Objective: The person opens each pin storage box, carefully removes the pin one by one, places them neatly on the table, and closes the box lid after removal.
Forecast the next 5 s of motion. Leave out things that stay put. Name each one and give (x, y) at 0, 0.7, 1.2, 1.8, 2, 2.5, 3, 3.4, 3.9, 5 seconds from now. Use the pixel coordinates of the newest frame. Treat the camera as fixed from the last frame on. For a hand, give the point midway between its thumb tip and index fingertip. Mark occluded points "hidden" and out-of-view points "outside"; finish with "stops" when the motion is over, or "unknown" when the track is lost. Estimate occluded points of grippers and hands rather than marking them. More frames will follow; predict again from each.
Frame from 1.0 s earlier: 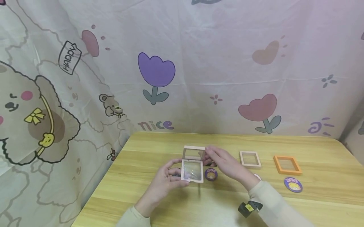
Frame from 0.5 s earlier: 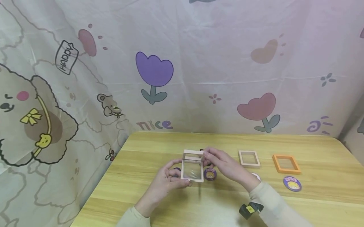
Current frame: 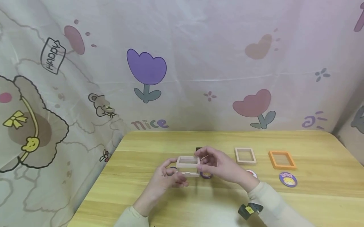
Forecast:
pale pink square pin box with clear window: (188, 166) (187, 164) (187, 162) (187, 161) (187, 161) (186, 162) (186, 162) (186, 162) (187, 163) (175, 152)
left hand: (179, 167) (177, 166) (177, 165) (178, 165) (179, 165) (178, 165) (178, 165) (177, 164) (177, 166) (169, 154)
right hand: (193, 163) (190, 167) (190, 167) (190, 160) (189, 160) (189, 161) (189, 161) (189, 162) (189, 162) (202, 173)

